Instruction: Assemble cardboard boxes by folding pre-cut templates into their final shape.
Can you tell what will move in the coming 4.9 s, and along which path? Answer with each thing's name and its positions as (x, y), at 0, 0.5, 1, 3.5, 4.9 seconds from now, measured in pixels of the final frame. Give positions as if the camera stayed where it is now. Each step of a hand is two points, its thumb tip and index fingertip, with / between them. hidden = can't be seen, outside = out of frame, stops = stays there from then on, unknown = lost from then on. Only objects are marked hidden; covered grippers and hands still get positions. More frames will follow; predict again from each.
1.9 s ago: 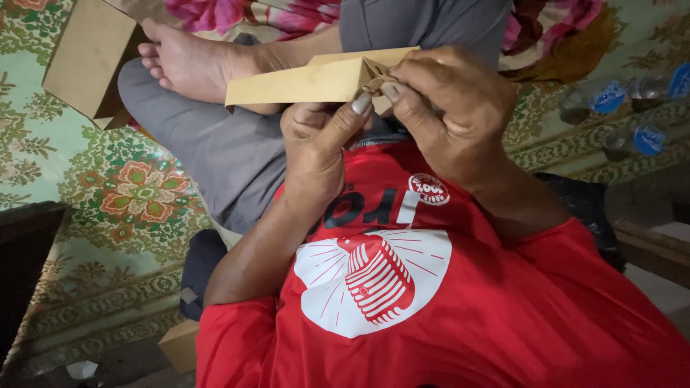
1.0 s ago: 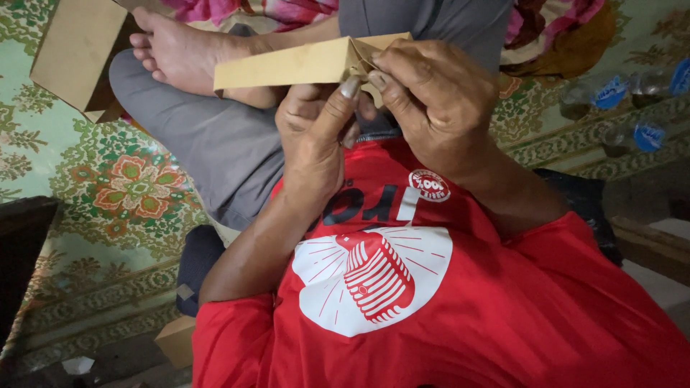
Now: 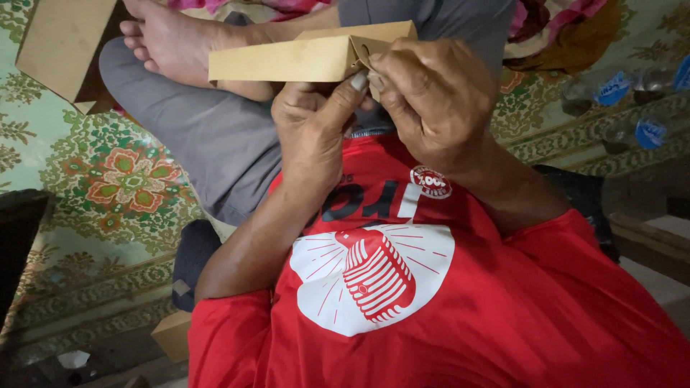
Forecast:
brown cardboard box: (313, 56) (312, 57) (310, 56) (431, 73) (429, 111)
left hand: (361, 74)/(363, 72) (360, 77)/(363, 73) (297, 69)/(344, 55) (364, 20)/outside (346, 55)/(367, 40)
right hand: (384, 79)/(377, 58) (372, 75)/(372, 55) (369, 74)/(365, 50) unknown

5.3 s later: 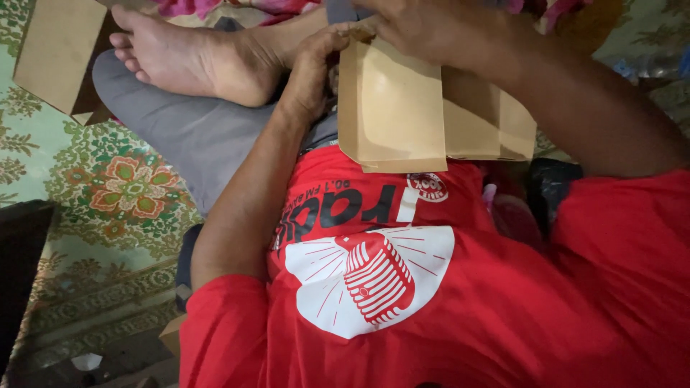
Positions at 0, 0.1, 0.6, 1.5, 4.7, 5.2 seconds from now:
brown cardboard box: (431, 101) (431, 102) (435, 105) (433, 104) (428, 111) (440, 80)
left hand: (344, 43)/(365, 30) (345, 43)/(368, 30) (348, 37)/(358, 38) (346, 37)/(350, 43) (337, 39)/(344, 52) (330, 14)/outside

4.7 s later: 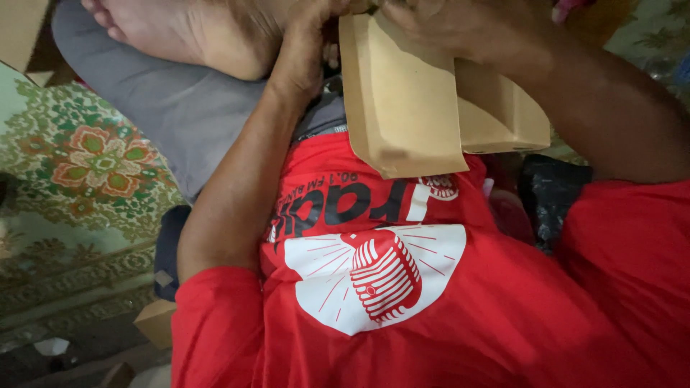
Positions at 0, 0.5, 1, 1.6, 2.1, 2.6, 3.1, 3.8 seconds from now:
brown cardboard box: (440, 95) (461, 61) (457, 60) (496, 48) (501, 52) (491, 47) (486, 49) (493, 40)
left hand: (349, 6)/(355, 21) outside (360, 31)/(366, 4) (365, 18)/(393, 40) (421, 13)/(391, 35) (402, 23)/(391, 49) (391, 37)/(375, 63) (395, 62)/(398, 57)

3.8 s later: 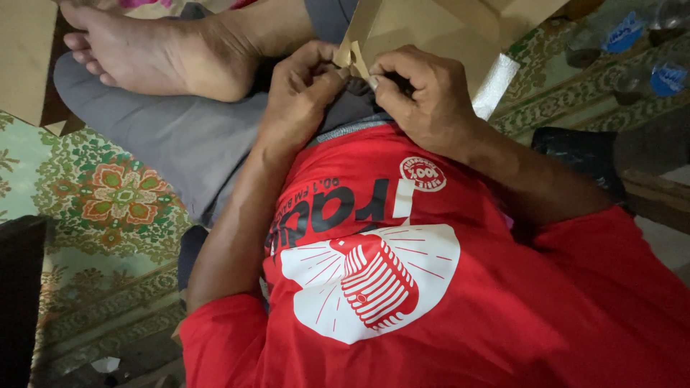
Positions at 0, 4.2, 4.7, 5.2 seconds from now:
brown cardboard box: (440, 32) (359, 62) (369, 67) (368, 84)
left hand: (347, 70)/(350, 65) (253, 42)/(273, 38) (269, 51)/(285, 62) (275, 63)/(284, 60)
right hand: (384, 77)/(377, 82) (453, 14)/outside (460, 16)/outside (439, 66)/(432, 38)

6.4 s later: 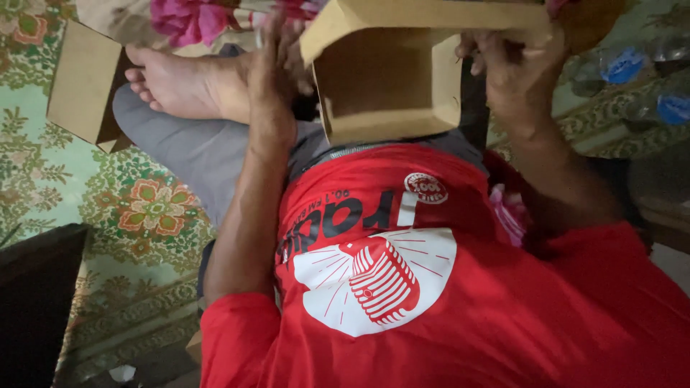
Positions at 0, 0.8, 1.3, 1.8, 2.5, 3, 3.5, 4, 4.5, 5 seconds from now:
brown cardboard box: (399, 59) (313, 34) (355, 47) (385, 51) (403, 48) (423, 50) (422, 11) (406, 48) (410, 54) (401, 42)
left hand: (277, 51)/(280, 20) (304, 20)/(310, 6) unknown
right hand: (484, 21)/(479, 49) (360, 136)/(366, 97) (383, 18)/outside outside outside (489, 8)/outside outside (487, 38)/outside (475, 39)/outside (466, 30)/outside

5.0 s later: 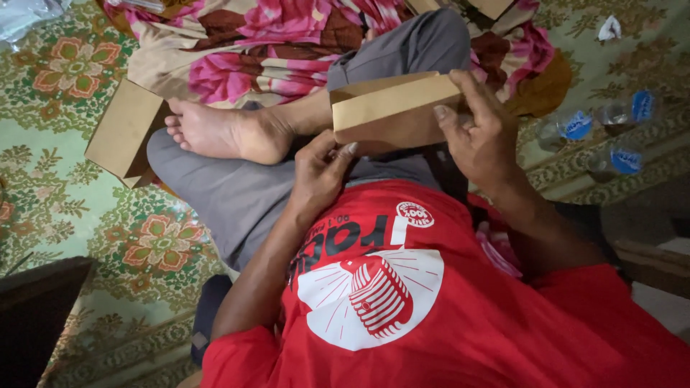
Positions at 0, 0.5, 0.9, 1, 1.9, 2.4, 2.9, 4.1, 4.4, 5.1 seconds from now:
brown cardboard box: (394, 113) (391, 110) (386, 111) (388, 113) (394, 113) (392, 120) (387, 123) (396, 133) (397, 134) (405, 128)
left hand: (352, 145)/(357, 147) (346, 138)/(348, 140) (332, 124)/(301, 90) (336, 123)/(319, 94) (339, 133)/(338, 116) (339, 136)/(338, 119) (341, 141)/(329, 113) (346, 142)/(336, 128) (353, 121)/(348, 99) (345, 112)/(336, 94)
right hand: (442, 107)/(454, 74) (447, 100)/(457, 122) (452, 97)/(446, 110) (451, 95)/(448, 108) (437, 105)/(455, 67) (434, 108)/(443, 70) (431, 113)/(429, 95) (444, 149)/(438, 131) (453, 126)/(449, 114) (452, 106)/(460, 92)

